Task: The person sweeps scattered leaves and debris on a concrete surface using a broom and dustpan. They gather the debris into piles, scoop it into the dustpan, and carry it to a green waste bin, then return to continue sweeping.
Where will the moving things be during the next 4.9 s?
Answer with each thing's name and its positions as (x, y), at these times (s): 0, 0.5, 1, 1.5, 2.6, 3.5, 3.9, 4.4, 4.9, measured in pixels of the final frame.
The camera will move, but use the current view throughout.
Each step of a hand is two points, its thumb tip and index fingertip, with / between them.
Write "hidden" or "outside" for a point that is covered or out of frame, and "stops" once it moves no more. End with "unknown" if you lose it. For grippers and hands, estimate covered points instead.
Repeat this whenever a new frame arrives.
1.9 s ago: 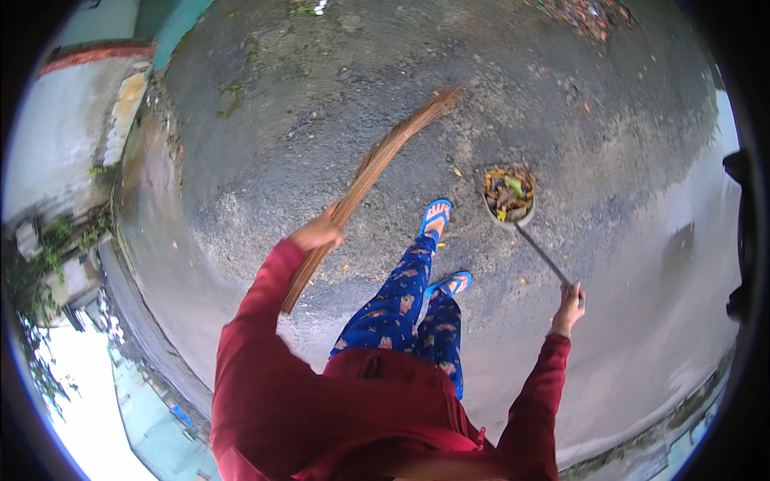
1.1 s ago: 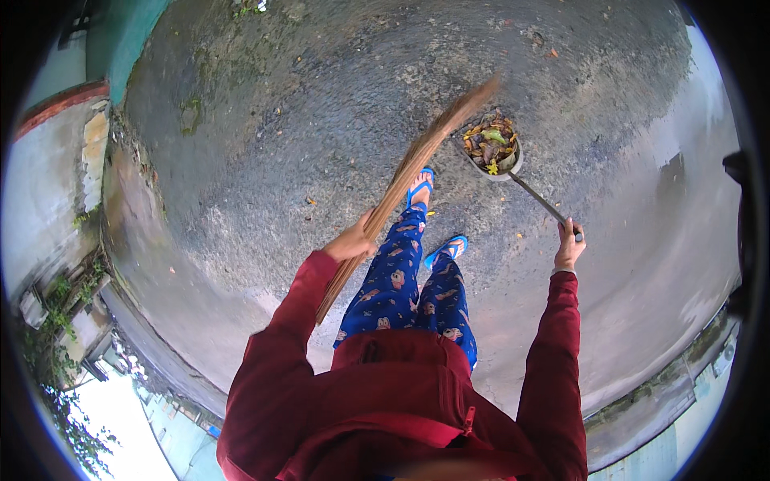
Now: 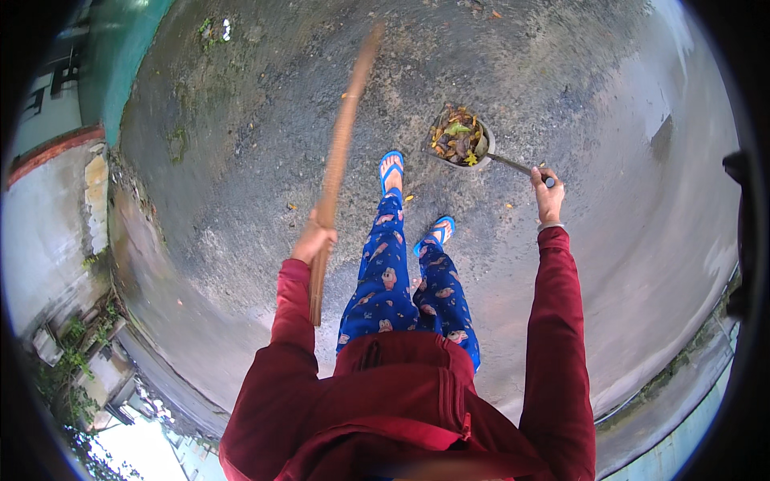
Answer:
straw hand broom: (337, 168) (364, 179) (336, 149) (373, 167) (459, 11) (510, 46) outside (541, 50) (446, 20)
long-handled gray dustpan: (462, 138) (456, 131) (463, 128) (494, 156) (548, 55) (569, 61) (583, 85) (582, 89) (603, 87)
left hand: (335, 237)/(325, 208) (354, 238)/(347, 207) (348, 189)/(344, 188) (344, 258)/(338, 214) (454, 48)/(441, 23) (488, 69)/(481, 50) outside (514, 73)/(503, 51) (442, 58)/(438, 62)
right hand: (533, 171)/(536, 174) (527, 172)/(530, 176) (527, 162)/(532, 166) (563, 213)/(558, 219) (610, 123)/(604, 129) (610, 122)/(604, 129) (615, 159)/(607, 163) (610, 143)/(604, 150) (643, 162)/(635, 164)

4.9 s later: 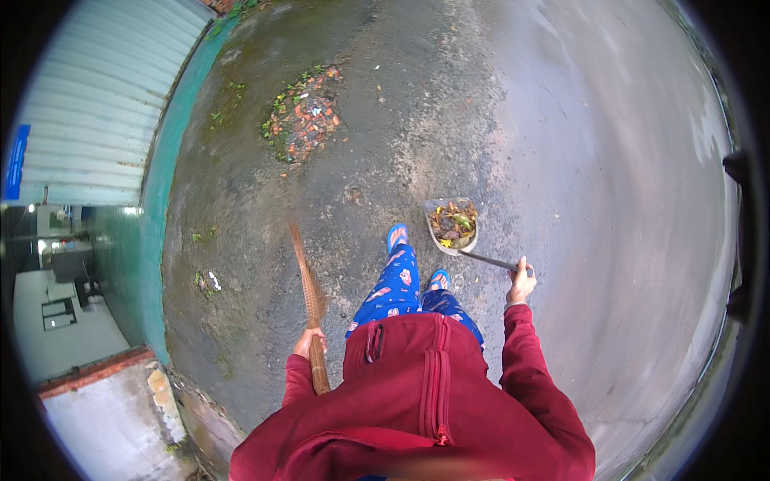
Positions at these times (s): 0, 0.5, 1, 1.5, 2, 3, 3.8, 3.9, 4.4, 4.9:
straw hand broom: (312, 301) (347, 137) (399, 67) (389, 75) (402, 93) (421, 52) (441, 78) (440, 93) (398, 106) (473, 72)
long-handled gray dustpan: (454, 226) (461, 146) (460, 108) (467, 114) (480, 113) (486, 121) (490, 148) (489, 150) (484, 199) (407, 328)
left hand: (320, 332)/(320, 334) (336, 174)/(335, 167) (400, 87)/(392, 78) (359, 89)/(366, 78) (360, 99)/(374, 94) (396, 61)/(404, 57) (403, 79)/(418, 71) (401, 94)/(421, 85) (346, 109)/(346, 109) (461, 84)/(438, 105)
right hand: (523, 257)/(518, 263) (522, 191)/(519, 198) (500, 144)/(496, 152) (498, 140)/(498, 150) (495, 134)/(495, 143) (492, 158)/(489, 167) (487, 168)/(483, 177) (488, 170)/(482, 177) (469, 229)/(461, 231) (356, 324)/(352, 318)

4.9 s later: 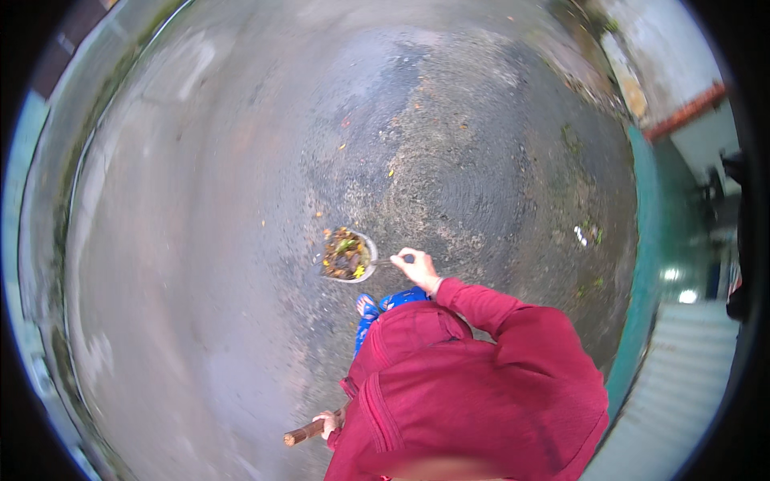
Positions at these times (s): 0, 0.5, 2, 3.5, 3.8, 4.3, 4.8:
straw hand broom: (308, 430) (274, 309) (409, 89) (414, 77) (414, 88) (467, 44) (441, 1)
long-handled gray dustpan: (348, 256) (427, 186) (463, 140) (461, 145) (465, 139) (499, 131) (528, 114)
left hand: (318, 422)/(338, 407) (261, 306)/(262, 309) (393, 95)/(391, 91) (388, 80)/(390, 78) (390, 87)/(394, 91) (445, 43)/(443, 45) outside
right hand: (393, 258)/(399, 259) (484, 215)/(480, 222) (502, 128)/(499, 132) (492, 142)/(490, 147) (503, 136)/(500, 140) (534, 132)/(529, 134) (568, 106)/(564, 108)

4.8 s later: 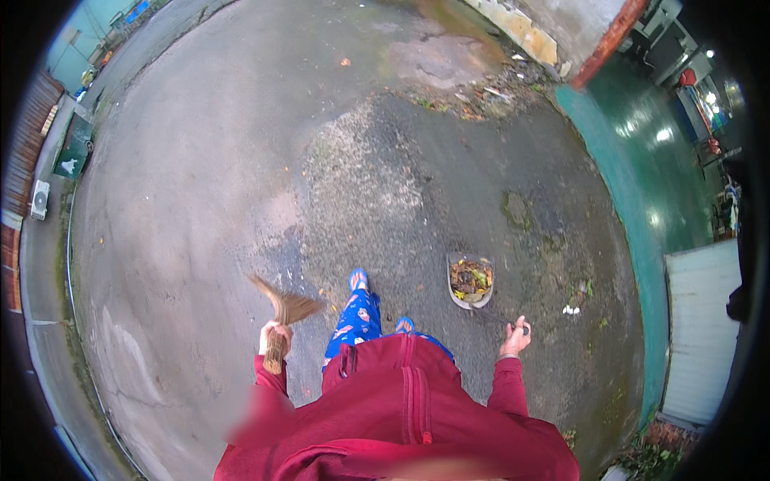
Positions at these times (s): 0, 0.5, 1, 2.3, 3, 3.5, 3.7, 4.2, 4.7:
straw hand broom: (283, 315) (273, 150) (289, 90) (394, 17) (420, 50) (431, 53) (425, 52) (423, 51) (398, 40)
long-handled gray dustpan: (470, 280) (445, 204) (421, 147) (421, 129) stops
left hand: (275, 322)/(277, 326) (268, 158)/(272, 161) (279, 93)/(287, 94) (372, 11)/(377, 19) (411, 46)/(410, 53) (410, 56)/(415, 64) (383, 43)/(387, 51) (356, 31)/(358, 36) (349, 29)/(353, 34)
right hand: (523, 317)/(519, 321) (503, 209)/(498, 215) (459, 125)/(456, 131) (407, 105)/(403, 112) (361, 85)/(361, 99) (390, 40)/(390, 44) (380, 47)/(380, 49) (380, 48)/(381, 54) (354, 38)/(357, 45)

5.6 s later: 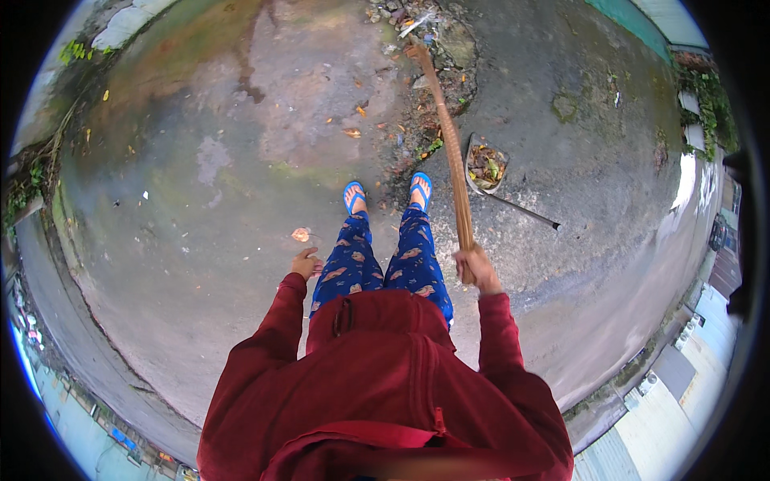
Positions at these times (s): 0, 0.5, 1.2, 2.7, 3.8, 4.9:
straw hand broom: (452, 156) (374, 169) (353, 150) (430, 71) (414, 14) outside
left hand: (315, 259)/(316, 248) (312, 266)/(313, 254) (306, 304)/(305, 295) (270, 255)/(269, 244) (261, 249)/(258, 237) (266, 232)/(263, 220)
right hand: (455, 254)/(458, 254) (411, 255)/(412, 252) (411, 215)/(415, 214) (426, 137)/(429, 141) (466, 68)/(471, 73) (428, 24)/(432, 26)

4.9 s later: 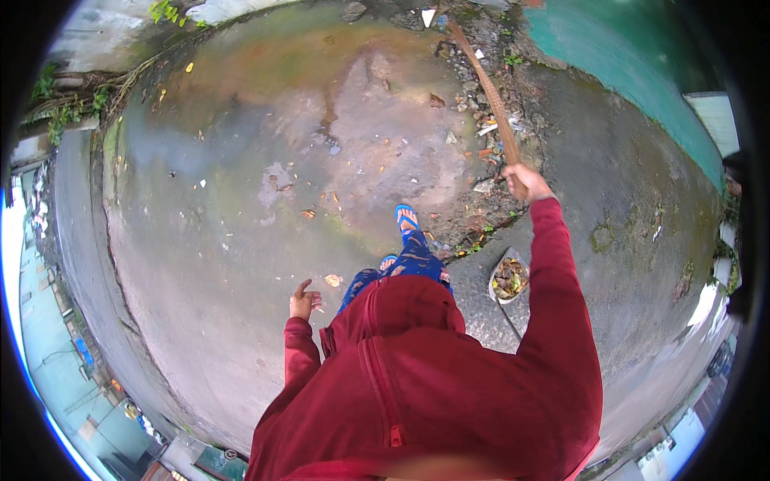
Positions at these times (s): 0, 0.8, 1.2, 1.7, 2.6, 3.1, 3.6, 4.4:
straw hand broom: (496, 106) (419, 138) (343, 208) (365, 99) (280, 262) (314, 211) (346, 233) (400, 273)
left hand: (310, 296)/(310, 282) (331, 322)/(329, 308) (352, 352)/(349, 340) (351, 311)/(347, 299) (422, 219)/(420, 220) (441, 163)/(437, 171) (322, 189)/(330, 183) (372, 241)/(375, 239)
right hand: (502, 171)/(505, 173) (440, 204)/(443, 204) (377, 258)/(381, 257) (392, 138)/(396, 140) (288, 185)/(290, 183) (289, 157)/(288, 154) (317, 157)/(316, 153) (368, 225)/(369, 220)

